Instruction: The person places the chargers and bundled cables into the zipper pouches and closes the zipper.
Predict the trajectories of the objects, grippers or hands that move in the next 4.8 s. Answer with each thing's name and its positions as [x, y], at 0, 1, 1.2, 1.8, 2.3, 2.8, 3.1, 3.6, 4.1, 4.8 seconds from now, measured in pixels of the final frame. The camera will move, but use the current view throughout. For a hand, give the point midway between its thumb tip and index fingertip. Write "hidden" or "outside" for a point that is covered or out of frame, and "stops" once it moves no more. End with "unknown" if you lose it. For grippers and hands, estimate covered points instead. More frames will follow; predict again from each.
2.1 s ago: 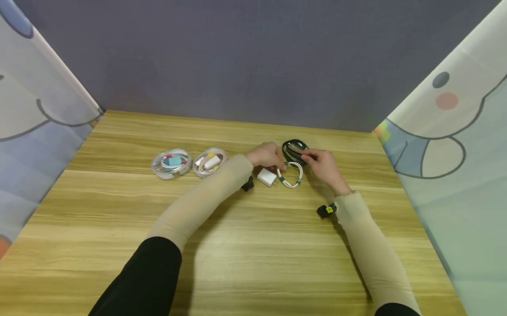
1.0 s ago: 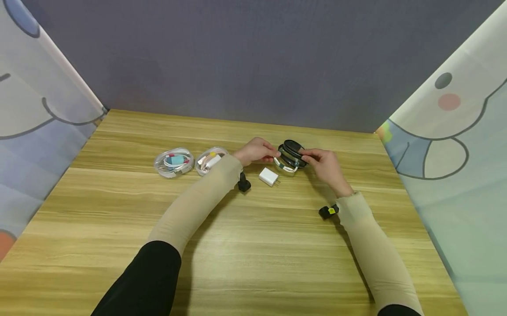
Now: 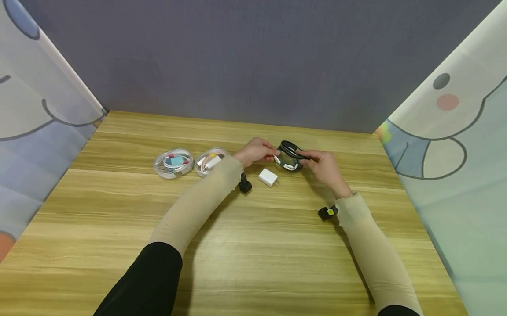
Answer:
white charger plug: [268, 177] [268, 177] [268, 177] [268, 177] [268, 177] [268, 178] [268, 176] [272, 165] [280, 162] [283, 163]
left hand: [279, 153] [277, 156] [278, 159] [275, 161] [266, 174] [263, 178] [263, 176] [268, 164] [276, 160] [277, 157]
right hand: [300, 156] [298, 158] [299, 159] [301, 159] [303, 161] [302, 161] [303, 161] [301, 161] [299, 161] [294, 167]

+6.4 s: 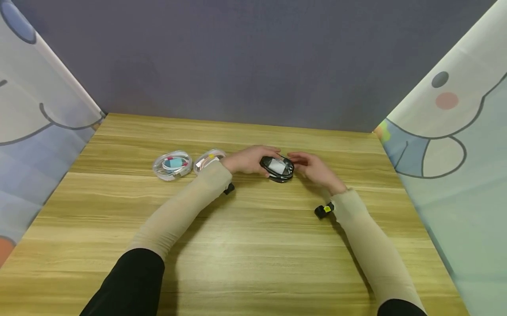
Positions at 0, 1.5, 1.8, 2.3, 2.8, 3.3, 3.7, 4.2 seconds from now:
right hand: [291, 161] [292, 168] [293, 170] [296, 176] [293, 183] [294, 174] stops

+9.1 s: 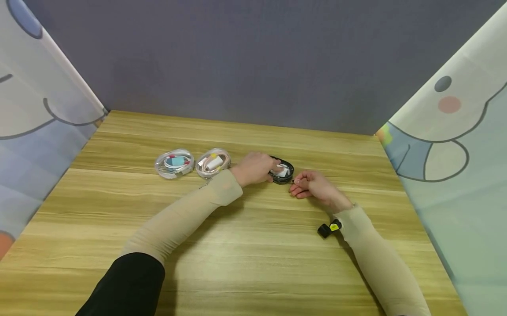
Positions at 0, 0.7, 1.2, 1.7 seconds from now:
black zipper pouch with clear window: [281, 170] [282, 172] [284, 167] [287, 159]
white charger plug: [282, 171] [282, 171] [284, 166] [288, 160]
left hand: [278, 178] [280, 178] [282, 173] [289, 166]
right hand: [296, 184] [286, 188] [287, 186] [293, 181]

